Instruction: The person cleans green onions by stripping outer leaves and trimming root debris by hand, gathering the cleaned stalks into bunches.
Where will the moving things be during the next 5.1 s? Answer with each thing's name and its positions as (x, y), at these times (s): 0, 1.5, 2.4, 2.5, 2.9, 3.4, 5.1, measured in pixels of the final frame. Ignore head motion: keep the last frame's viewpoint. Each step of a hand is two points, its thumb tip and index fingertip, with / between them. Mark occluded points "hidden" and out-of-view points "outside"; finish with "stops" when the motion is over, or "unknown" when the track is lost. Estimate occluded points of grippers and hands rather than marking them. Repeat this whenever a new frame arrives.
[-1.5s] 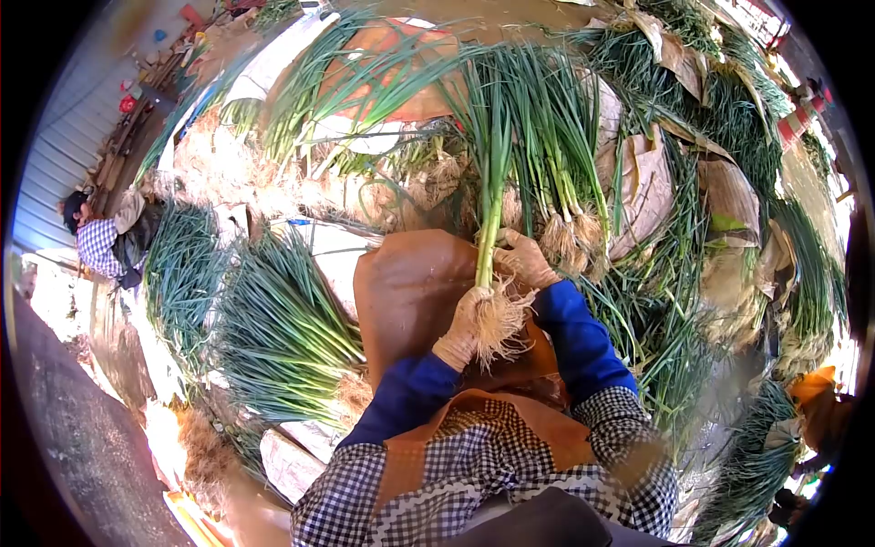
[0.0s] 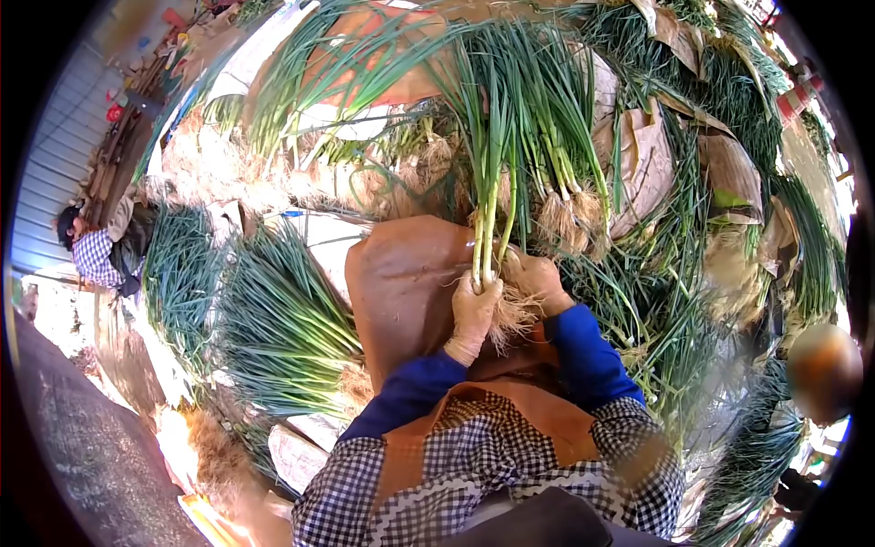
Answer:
bunch of green onions: (489, 212) (491, 209) (502, 208) (504, 212) (493, 205) (500, 199) (353, 211)
left hand: (497, 280)/(492, 275) (495, 272)/(500, 259) (524, 301)/(519, 286) (527, 304)/(523, 292) (513, 291)/(507, 282) (520, 295)/(512, 287) (255, 305)/(264, 331)
right hand: (512, 247)/(513, 252) (557, 333)/(553, 343) (512, 192)/(505, 204) (515, 199)/(514, 210) (624, 302)/(611, 315) (497, 238)/(517, 238) (613, 312)/(617, 307)

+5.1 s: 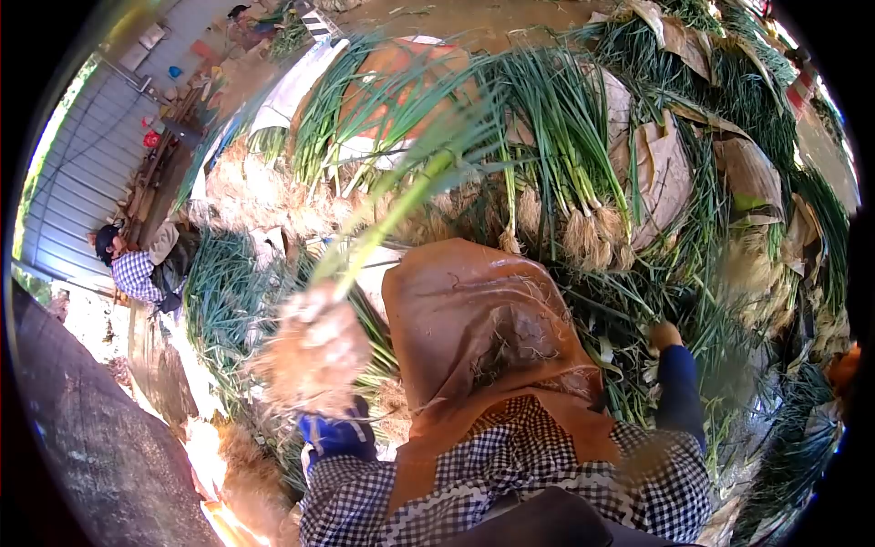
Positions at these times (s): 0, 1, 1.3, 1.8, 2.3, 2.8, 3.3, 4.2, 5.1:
bunch of green onions: (390, 219) (371, 253) (410, 246) (406, 238) (442, 263) (440, 247) (462, 251) (481, 240) (485, 246)
single green onion: (510, 185) (510, 185) (510, 185) (510, 185) (510, 185) (506, 173) (505, 212) hidden hidden
left hand: (306, 294)/(312, 315) (330, 341)/(337, 355) (365, 329)/(371, 347) (388, 320)/(396, 332) (444, 330)/(448, 341) (491, 300)/(494, 294) (536, 304)/(538, 296) (527, 292)/(535, 287) (520, 287)/(531, 286)
right hand: (642, 326)/(647, 321) (664, 294)/(668, 288) (471, 266)/(470, 249) (561, 290)/(553, 288) (498, 269)/(491, 278) (505, 227)/(518, 230) (533, 269)/(529, 270) (536, 214)/(525, 230) (600, 289)/(603, 286)

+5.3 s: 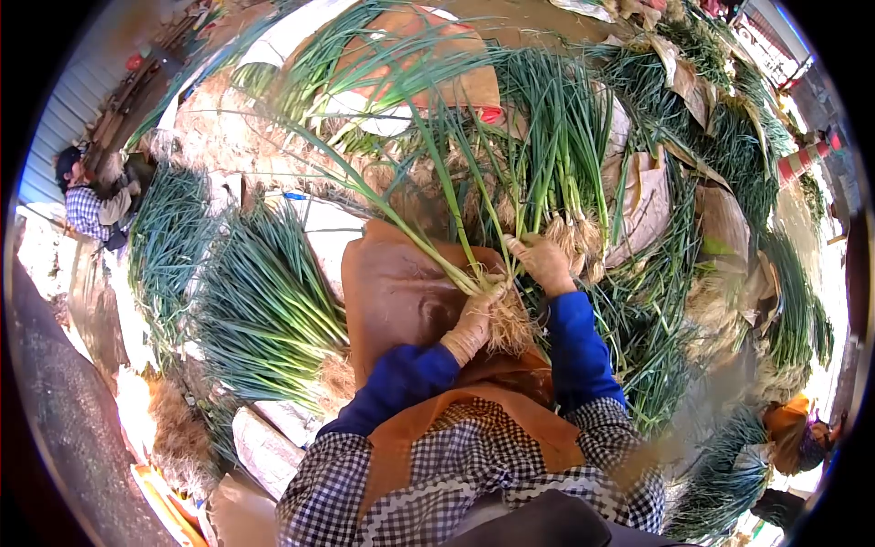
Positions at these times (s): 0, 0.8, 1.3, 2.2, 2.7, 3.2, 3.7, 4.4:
bunch of green onions: (461, 230) (472, 231) (468, 230) (456, 223) (455, 217) (438, 192) (455, 199) (455, 229)
single green onion: hidden hidden hidden hidden hidden hidden (546, 178) (518, 209)
left hand: (499, 284)/(506, 282) (506, 289)/(520, 285) (493, 288)/(500, 291) (503, 287)/(505, 285) (498, 277)/(507, 268) (488, 260)/(498, 257) (515, 270)/(522, 268) (518, 294)/(521, 285)
right hand: (512, 248)/(521, 242) (558, 294)/(548, 284) (540, 239)/(521, 256) (508, 255)/(529, 246) (580, 302)/(591, 286) (546, 214)/(553, 197) (562, 241)/(552, 242) (578, 289)/(568, 286)

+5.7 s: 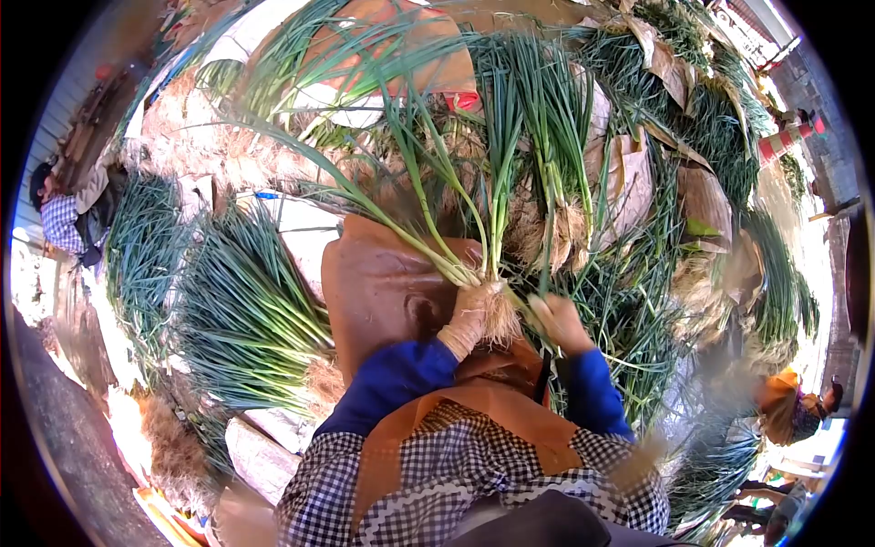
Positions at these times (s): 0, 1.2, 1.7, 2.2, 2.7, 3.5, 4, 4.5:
bunch of green onions: (446, 222) (464, 220) (472, 215) (464, 216) (471, 219) (459, 214) stops
left hand: (498, 284)/(497, 279) (485, 285)/(497, 280) (484, 289)/(501, 283) (481, 290)/(498, 282) (486, 284)/(504, 270) (480, 278)/(492, 272) (484, 286)/(497, 279) (499, 290)/(502, 284)
right hand: (537, 297)/(539, 311) (545, 260)/(529, 262) (534, 214)/(518, 216) (516, 205)/(505, 209) (538, 286)/(536, 274) (543, 297)/(543, 278) (560, 330)/(559, 329) (508, 188)/(499, 194)

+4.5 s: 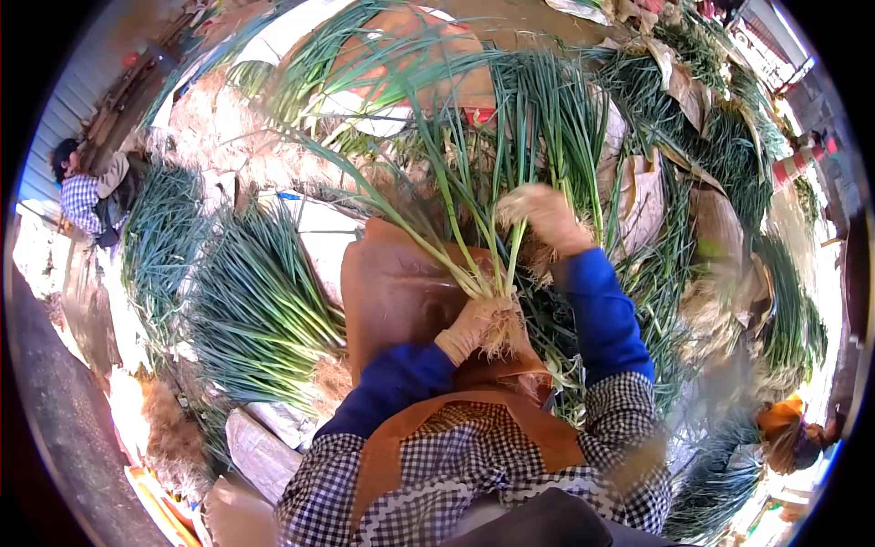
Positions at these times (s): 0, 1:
left hand: (508, 298)/(511, 293) (525, 293)/(535, 283)
right hand: (521, 200)/(512, 205) (541, 273)/(541, 265)

